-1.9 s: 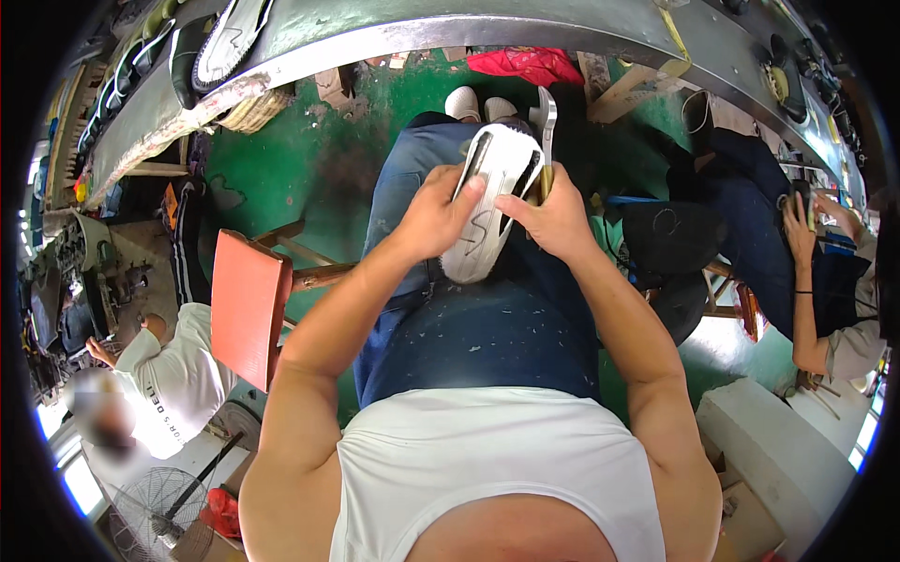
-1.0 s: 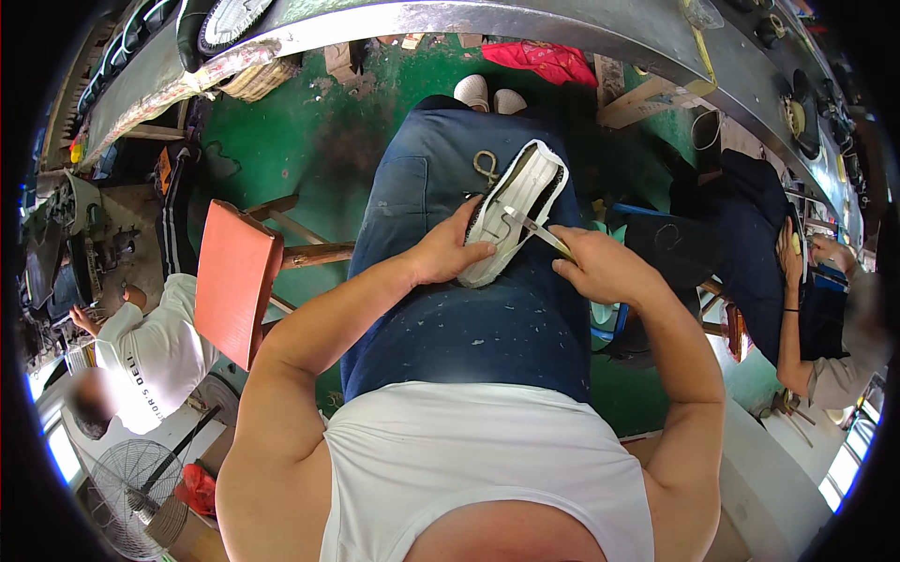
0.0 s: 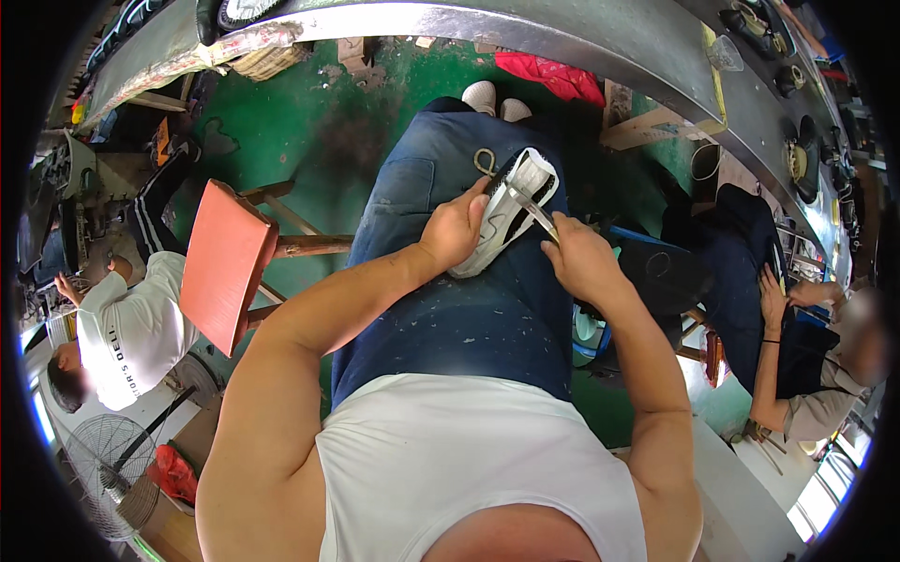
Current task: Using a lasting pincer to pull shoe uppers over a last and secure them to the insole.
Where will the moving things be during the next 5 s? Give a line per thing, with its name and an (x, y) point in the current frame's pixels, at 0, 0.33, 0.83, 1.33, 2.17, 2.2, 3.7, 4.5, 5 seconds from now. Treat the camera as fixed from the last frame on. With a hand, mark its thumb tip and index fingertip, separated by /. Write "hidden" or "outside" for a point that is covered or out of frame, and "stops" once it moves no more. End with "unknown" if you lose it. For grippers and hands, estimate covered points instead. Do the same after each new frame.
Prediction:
metal lasting pincer: (539, 214) (562, 210) (571, 214) (581, 220) (522, 236) (521, 236) (522, 213) (565, 224) (575, 205)
black shoe on last, white insole: (505, 212) (504, 215) (505, 210) (492, 200) (496, 218) (497, 217) (504, 216) (471, 9) outside
left hand: (478, 195)/(483, 181) (494, 219)/(507, 182) (477, 264)/(458, 195) (537, 134)/(515, 127) (485, 207)/(481, 184) (490, 209)/(483, 181) (500, 231)/(474, 176) outside outside
right hand: (548, 246)/(556, 229) (560, 243)/(565, 244) (561, 240)/(560, 234) (567, 246)/(568, 241) (528, 267)/(535, 261) (522, 267)/(530, 261) (532, 225)/(545, 234) (570, 235)/(552, 244) (583, 213)/(560, 226)

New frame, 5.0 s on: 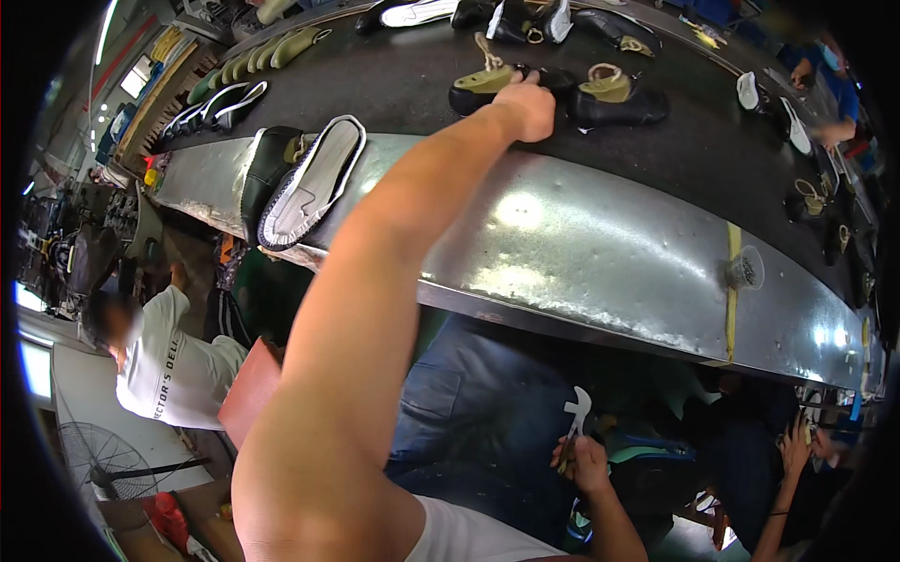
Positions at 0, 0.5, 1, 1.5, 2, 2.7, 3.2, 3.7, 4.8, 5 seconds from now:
metal lasting pincer: (577, 424) (562, 429) (544, 470) (502, 479) (513, 446) (553, 436) (526, 484) (507, 475) (536, 437) (541, 446)
black shoe on last, white insole: (312, 183) (320, 190) (469, 463) (467, 471) (475, 458) (505, 444) (505, 439) (508, 433) stops
left hand: (529, 112)/(530, 96) (347, 150)/(341, 135) (476, 443)/(476, 386) (472, 442)/(485, 409) (482, 424)/(496, 399) (493, 433)/(503, 419) (476, 475)/(487, 424) (474, 422)/(489, 412) (495, 441)/(499, 408) (495, 445)/(511, 417)
right hand: (580, 435)/(560, 441) (569, 437)/(548, 445) (529, 500)/(531, 481) (500, 506)/(494, 495) (510, 471)/(519, 458) (518, 464)/(544, 451) (533, 502)/(541, 478) (516, 495)/(523, 483) (545, 459)/(550, 442) (552, 467)/(556, 454)

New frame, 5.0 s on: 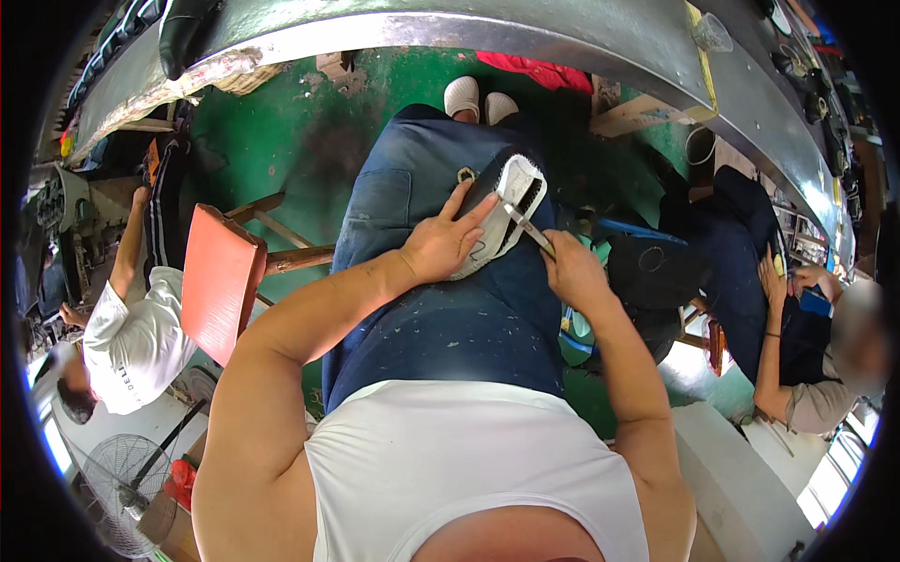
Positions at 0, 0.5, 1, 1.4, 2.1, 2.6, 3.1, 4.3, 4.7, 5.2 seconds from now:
metal lasting pincer: (527, 226) (525, 213) (573, 232) (545, 245) (539, 260) (528, 262) (527, 245) (533, 250) (520, 234) (535, 235)
black shoe on last, white insole: (495, 215) (491, 219) (467, 192) (481, 228) (468, 196) (474, 197) (473, 200) (483, 221) (488, 225) (499, 232)
left hand: (475, 229)/(488, 192) (467, 247)/(466, 195) (476, 202)/(466, 133) (499, 199)/(495, 192) (474, 157)/(482, 171) (486, 157)/(474, 167) (484, 157)/(474, 167) (469, 205)/(469, 186) (473, 204)/(474, 198) (482, 208)/(482, 207)
right hand: (545, 252)/(546, 235) (528, 233)/(539, 230) (552, 259)/(553, 249) (551, 277)/(550, 265) (553, 295)/(555, 262) (560, 302)/(557, 279) (554, 278)/(557, 249) (546, 291)/(544, 270) (523, 267)/(521, 262) (544, 269)/(552, 270)

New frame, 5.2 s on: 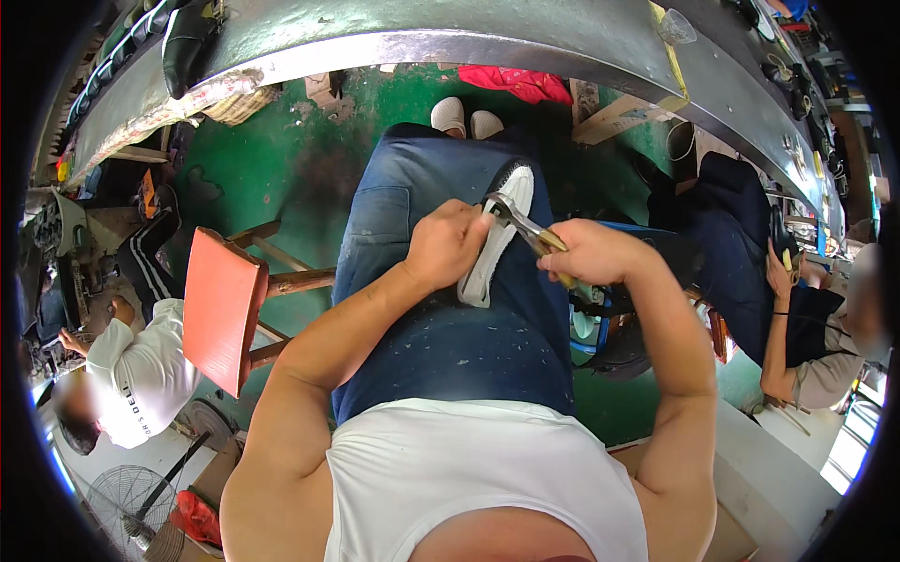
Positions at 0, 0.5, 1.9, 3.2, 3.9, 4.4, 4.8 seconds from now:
metal lasting pincer: (530, 232) (492, 224) (529, 244) (505, 248) outside outside outside
black shoe on last, white insole: (495, 233) (476, 223) (476, 230) (491, 223) outside outside outside
left hand: (477, 211)/(477, 211) (468, 197)/(468, 181) (488, 208)/(485, 199) (478, 266)/(457, 204) outside outside outside
right hand: (542, 264)/(550, 265) (491, 260)/(495, 265) (536, 272)/(546, 279) (524, 266)/(531, 274) (596, 18)/(612, 2) outside (580, 3)/outside

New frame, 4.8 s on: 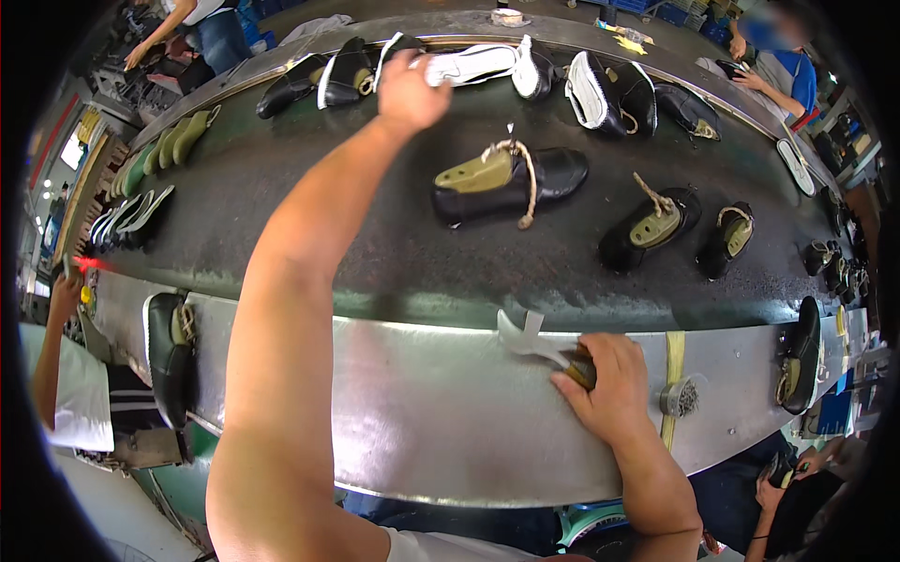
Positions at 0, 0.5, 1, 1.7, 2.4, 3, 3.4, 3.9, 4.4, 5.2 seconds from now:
metal lasting pincer: (547, 348) (543, 365) (543, 343) (554, 302) (514, 481) (508, 547) outside (429, 557) outside outside
black shoe on last, white insole: (169, 355) (169, 355) (169, 355) (169, 355) (260, 497) (425, 532) outside (394, 561) outside outside
black shoe on last, white insole: (472, 66) (475, 70) (452, 135) (294, 388) stops
black shoe on last, white insole: (398, 51) (413, 54) (392, 106) (220, 393) stops
left hand: (453, 82)/(433, 56) (448, 73)/(413, 66) (425, 149)/(388, 146) (182, 376)/(146, 367) (256, 512)/(254, 498) (461, 522)/(453, 498) (407, 559)/(402, 527) (381, 542)/(384, 521) (383, 555)/(379, 534) outside
right hand: (560, 379)/(585, 340) (553, 392)/(579, 348) (552, 375)/(576, 337) (560, 332)/(588, 303) (513, 500)/(539, 482) outside/(503, 561) outside outside outside outside

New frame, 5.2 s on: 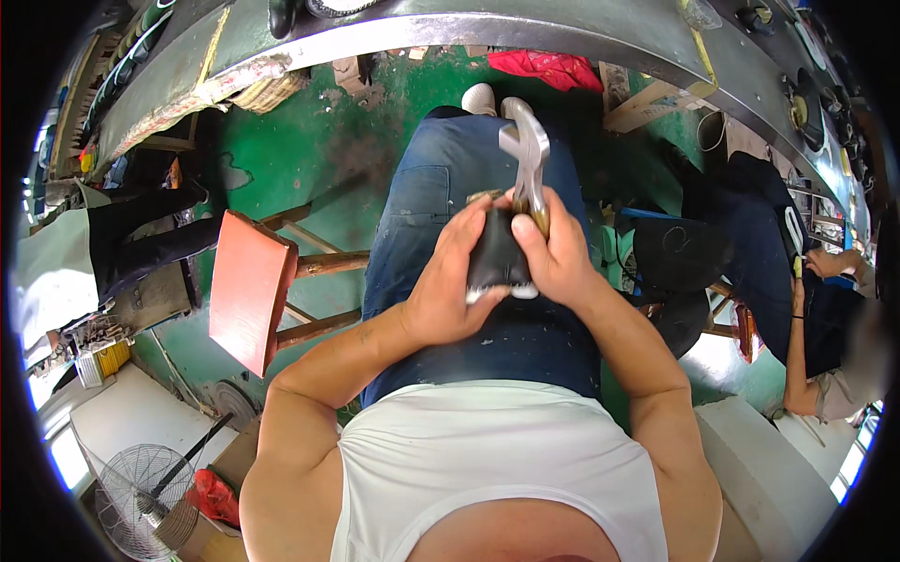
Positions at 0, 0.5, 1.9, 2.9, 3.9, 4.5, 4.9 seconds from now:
metal lasting pincer: (530, 171) (553, 184) (542, 207) (535, 226) (551, 192) (536, 177) (575, 205)
black shoe on last, white insole: (498, 253) (503, 207) (500, 221) (514, 210) (501, 202) (503, 207) (513, 193)
left hand: (501, 286)/(492, 207) (479, 200)/(486, 201) (451, 247)/(475, 198) (490, 217)/(491, 198) (487, 193)/(481, 164) (494, 221)/(490, 185) (478, 248)/(475, 177)
right hand: (516, 217)/(516, 193) (515, 219)/(529, 205) (592, 213)/(581, 183) (565, 257)/(565, 237) (554, 216)/(559, 230) (543, 199)/(553, 200) (575, 227)/(566, 232)

